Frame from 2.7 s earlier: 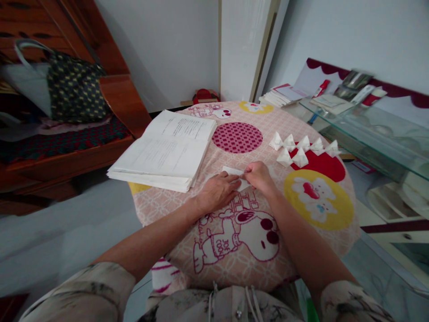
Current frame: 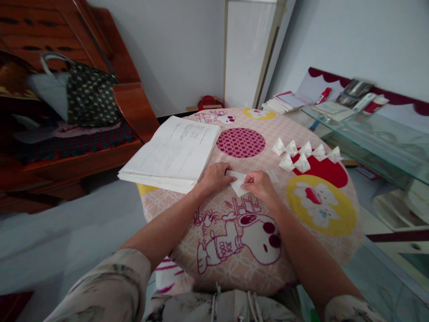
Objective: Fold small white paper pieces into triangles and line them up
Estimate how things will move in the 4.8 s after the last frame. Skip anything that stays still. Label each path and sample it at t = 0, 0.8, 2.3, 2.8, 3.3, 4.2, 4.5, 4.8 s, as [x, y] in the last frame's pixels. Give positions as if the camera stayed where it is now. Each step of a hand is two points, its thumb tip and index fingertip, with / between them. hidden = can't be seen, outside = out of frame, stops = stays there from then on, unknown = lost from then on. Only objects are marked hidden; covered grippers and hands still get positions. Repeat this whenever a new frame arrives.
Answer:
small folded white paper: [239, 182] [240, 170] [245, 190] [247, 191] [246, 192] [248, 192] stops
left hand: [233, 178]/[230, 174] [238, 165]/[237, 158] [232, 183]/[240, 183] [238, 191]/[237, 194] [237, 192]/[235, 196] [237, 193]/[242, 194] [238, 193]/[245, 192] [239, 194]/[247, 191]
right hand: [243, 187]/[245, 187] [242, 178]/[242, 180] [255, 183]/[253, 187] [255, 191]/[253, 195] [256, 191]/[255, 198] [259, 191]/[257, 197] [259, 191]/[258, 197] [266, 187]/[264, 192]

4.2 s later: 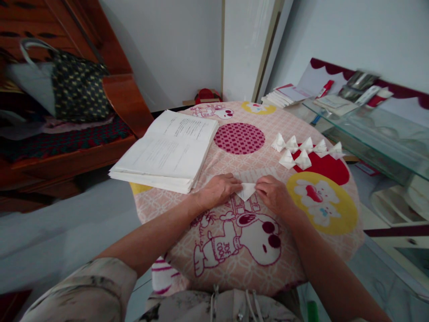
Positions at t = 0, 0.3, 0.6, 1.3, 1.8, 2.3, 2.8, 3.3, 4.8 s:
left hand: [236, 191]/[241, 192] [237, 191]/[243, 190] [237, 192]/[246, 189] [237, 191]/[246, 190] [236, 191]/[246, 189] [239, 176]/[240, 168] [241, 181]/[244, 164] [222, 175]/[235, 165] [242, 185]/[244, 184]
right hand: [258, 189]/[256, 195] [258, 189]/[257, 195] [265, 185]/[263, 190] [250, 185]/[248, 185] [256, 178]/[256, 178] [248, 184]/[248, 184] [249, 184]/[248, 184] [248, 184]/[248, 185] [249, 189]/[251, 188]

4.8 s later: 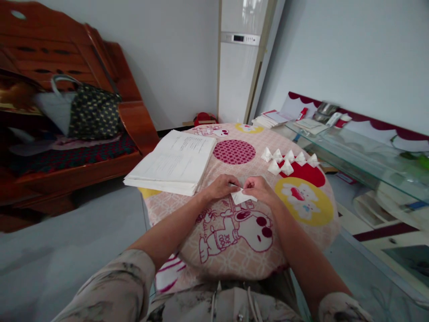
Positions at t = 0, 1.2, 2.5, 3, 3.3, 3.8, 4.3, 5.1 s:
small folded white paper: [241, 196] [236, 191] [240, 181] [237, 180] stops
left hand: [238, 189]/[240, 189] [232, 184]/[230, 187] [241, 183]/[236, 187] [235, 180]/[230, 185] [235, 180]/[232, 183] [235, 179]/[233, 179] stops
right hand: [244, 192]/[246, 191] [253, 187]/[252, 190] [249, 180]/[246, 180] [245, 183]/[239, 178] [248, 181]/[243, 174] [250, 181]/[243, 176] [250, 182]/[241, 177] [248, 182]/[242, 180]

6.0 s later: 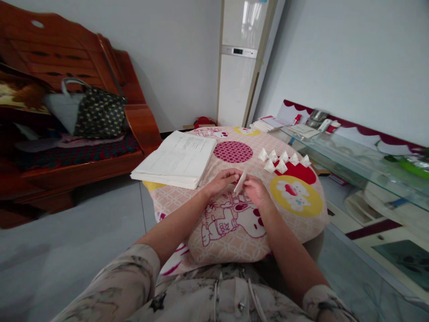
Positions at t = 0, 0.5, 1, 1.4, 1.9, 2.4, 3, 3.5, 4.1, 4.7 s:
left hand: [242, 178]/[243, 178] [241, 179]/[238, 181] [239, 179]/[239, 179] [239, 178]/[237, 178] [239, 176]/[236, 176] [240, 175]/[236, 176] [240, 175]/[234, 178] [238, 176]/[231, 181] [241, 182]/[235, 177] [246, 181]/[242, 173]
right hand: [243, 181]/[238, 182] [243, 185]/[241, 186] [245, 182]/[245, 185] [242, 181]/[244, 185] [236, 182]/[238, 177] [241, 179]/[239, 175] [242, 178]/[240, 180] [241, 179]/[239, 181] [244, 178]/[241, 179] [244, 174]/[244, 174]

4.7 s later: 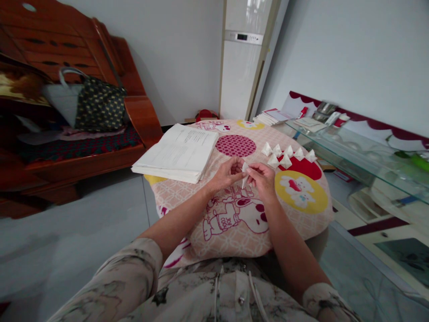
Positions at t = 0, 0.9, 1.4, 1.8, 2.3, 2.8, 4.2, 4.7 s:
small folded white paper: [245, 174] [245, 176] [244, 175] [243, 176] [243, 177] [245, 180] [239, 185] [238, 182]
left hand: [249, 176]/[244, 168] [247, 171]/[249, 173] [240, 172]/[243, 173] [241, 173]/[240, 177] [245, 173]/[242, 175] [242, 176]/[241, 177] [247, 171]/[240, 176] [246, 167]/[240, 175]
right hand: [246, 169]/[247, 169] [251, 167]/[250, 171] [247, 169]/[246, 173] [244, 169]/[249, 174] [244, 170]/[249, 176] [248, 173]/[253, 178] [242, 180]/[246, 179] [244, 174]/[246, 173]

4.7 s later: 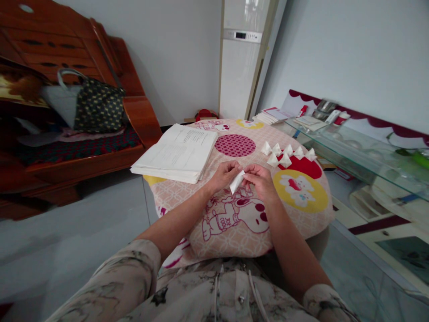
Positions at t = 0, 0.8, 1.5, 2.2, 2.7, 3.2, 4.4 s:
small folded white paper: [237, 182] [237, 184] [240, 188] [240, 185] [238, 186] [228, 182] [248, 172]
left hand: [245, 167]/[239, 175] [243, 170]/[239, 174] [243, 174]/[241, 173] [243, 166]/[236, 172] [243, 167]/[235, 173] [233, 160]/[225, 171] [247, 171]/[245, 169]
right hand: [243, 173]/[245, 172] [243, 171]/[245, 177] [241, 175]/[242, 177] [242, 172]/[243, 177] [240, 172]/[242, 178] [235, 177]/[241, 186] [244, 172]/[248, 177]

